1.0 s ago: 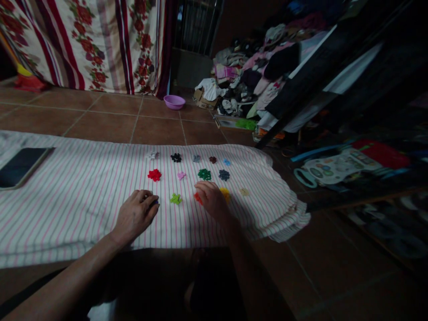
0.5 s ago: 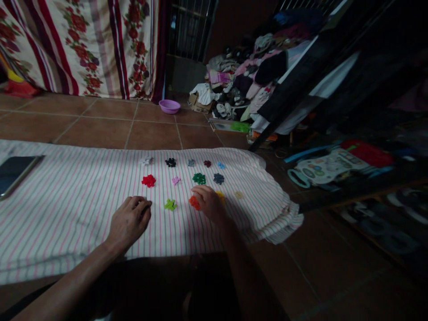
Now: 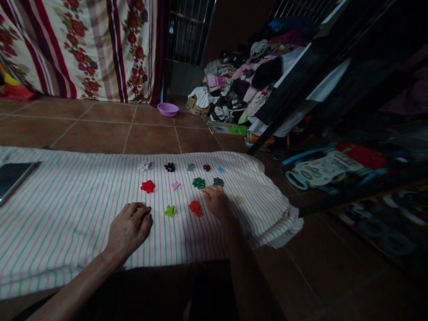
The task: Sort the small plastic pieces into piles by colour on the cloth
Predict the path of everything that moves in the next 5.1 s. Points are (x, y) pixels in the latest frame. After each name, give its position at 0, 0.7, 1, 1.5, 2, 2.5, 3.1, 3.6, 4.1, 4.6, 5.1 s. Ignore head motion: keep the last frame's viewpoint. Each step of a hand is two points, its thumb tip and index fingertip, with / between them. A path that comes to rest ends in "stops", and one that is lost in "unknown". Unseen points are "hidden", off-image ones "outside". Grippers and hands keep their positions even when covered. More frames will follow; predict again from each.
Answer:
left hand: (149, 214)/(150, 211) (150, 208)/(150, 207) (147, 202)/(149, 204) (140, 195)/(143, 196) (152, 191)/(146, 178) (155, 189)/(150, 180) (159, 186)/(158, 183) (154, 181)/(151, 186) (137, 181)/(140, 181) (128, 181)/(132, 181) (127, 181)/(132, 181)
right hand: (206, 192)/(201, 193) (209, 189)/(203, 177) (206, 189)/(201, 176) (208, 187)/(202, 177) (210, 183)/(204, 175) (212, 182)/(206, 176) (216, 182)/(210, 177) (217, 183)/(210, 178) (191, 189)/(181, 179) (186, 189)/(175, 179) (183, 189)/(173, 180)

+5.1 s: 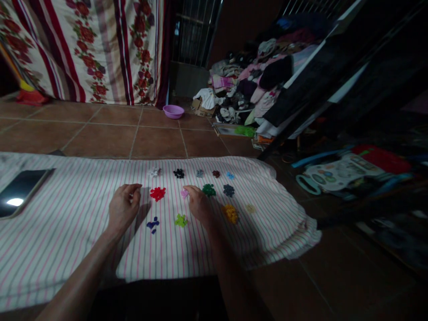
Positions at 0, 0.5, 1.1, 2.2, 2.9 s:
left hand: (137, 190)/(141, 189) (138, 190)/(141, 189) (135, 190)/(140, 189) (128, 196)/(132, 194) (81, 271)/(92, 254)
right hand: (192, 197)/(182, 187) (192, 196)/(182, 187) (192, 194)/(181, 186) (202, 191)/(191, 184) (222, 254)/(208, 242)

